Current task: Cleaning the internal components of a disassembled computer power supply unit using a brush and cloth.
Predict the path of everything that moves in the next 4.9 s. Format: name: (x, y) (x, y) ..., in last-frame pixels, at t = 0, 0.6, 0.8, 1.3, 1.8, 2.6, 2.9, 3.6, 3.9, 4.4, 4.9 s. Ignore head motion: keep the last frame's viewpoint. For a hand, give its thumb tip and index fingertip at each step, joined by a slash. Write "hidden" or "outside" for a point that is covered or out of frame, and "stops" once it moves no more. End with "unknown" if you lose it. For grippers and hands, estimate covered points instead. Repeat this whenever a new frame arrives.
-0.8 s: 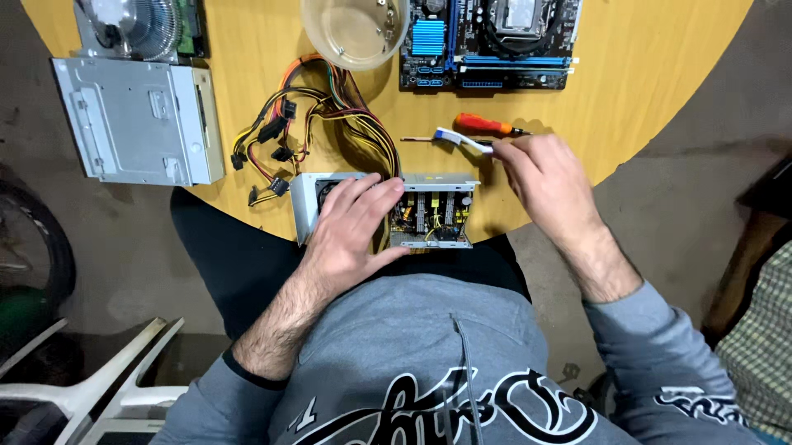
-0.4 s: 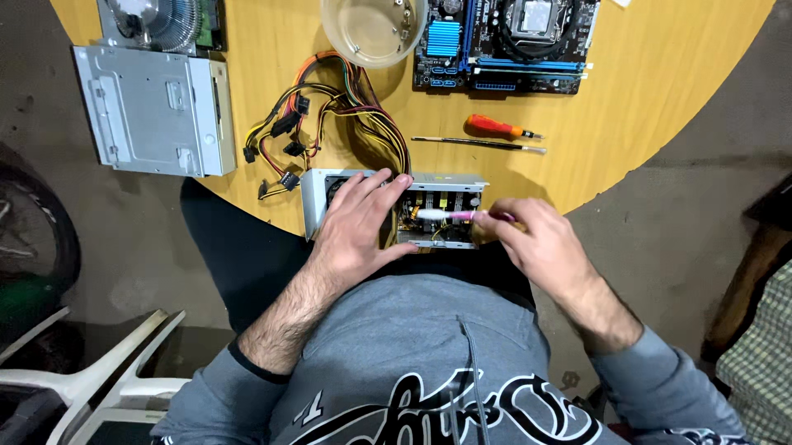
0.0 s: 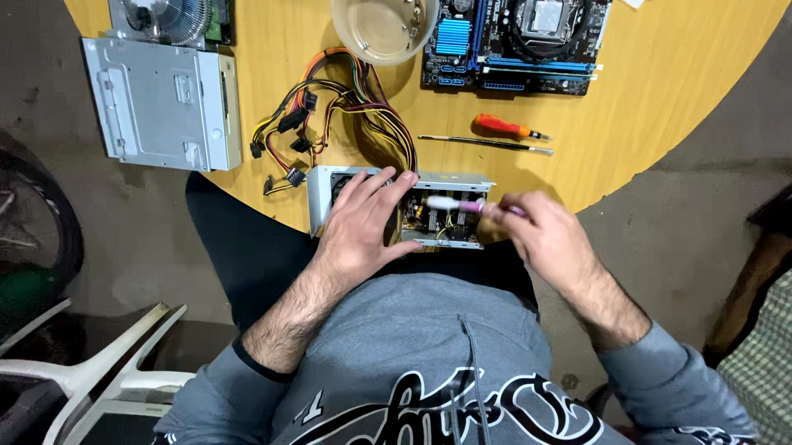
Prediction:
pink and white toothbrush: (471, 206) (448, 254) (387, 267) (359, 226) (374, 245) (361, 222) (367, 217) (375, 212) (384, 216) (368, 211) (372, 219)
left hand: (416, 248)/(411, 172) (332, 226)/(287, 195) (327, 226)/(302, 200) (336, 216)/(311, 187) (329, 216)/(309, 187) (358, 251)/(360, 246) (355, 243)/(357, 218) (360, 241)/(360, 214) stops
right hand: (502, 219)/(499, 219) (471, 267)/(466, 260) (414, 284)/(398, 268) (375, 257)/(365, 232) (395, 273)/(389, 254) (379, 253)/(375, 236) (378, 245)/(379, 235) (387, 244)/(388, 227) (395, 249)/(397, 232) (380, 237)/(380, 227) (388, 247)/(389, 238)

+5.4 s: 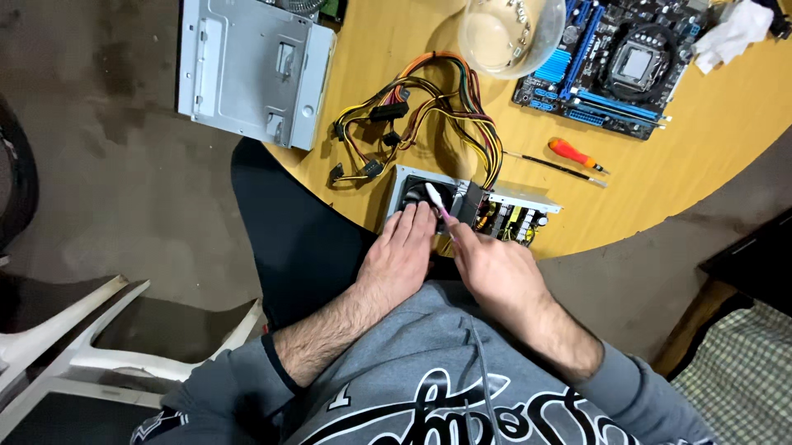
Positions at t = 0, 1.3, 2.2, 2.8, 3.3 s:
pink and white toothbrush: (447, 216) (450, 235) (462, 231) (451, 226) (500, 296)
power supply cover with black fan: (428, 200) (429, 203) (429, 204) (431, 204) (444, 216)
left hand: (425, 243)/(431, 214) (429, 254)/(431, 227) (431, 251)/(435, 219) (433, 248)/(433, 221) (476, 279)/(473, 251)
right hand: (456, 247)/(454, 236) (467, 269)/(464, 256) (472, 265)/(470, 253) (463, 259)/(455, 250) (515, 313)/(503, 293)

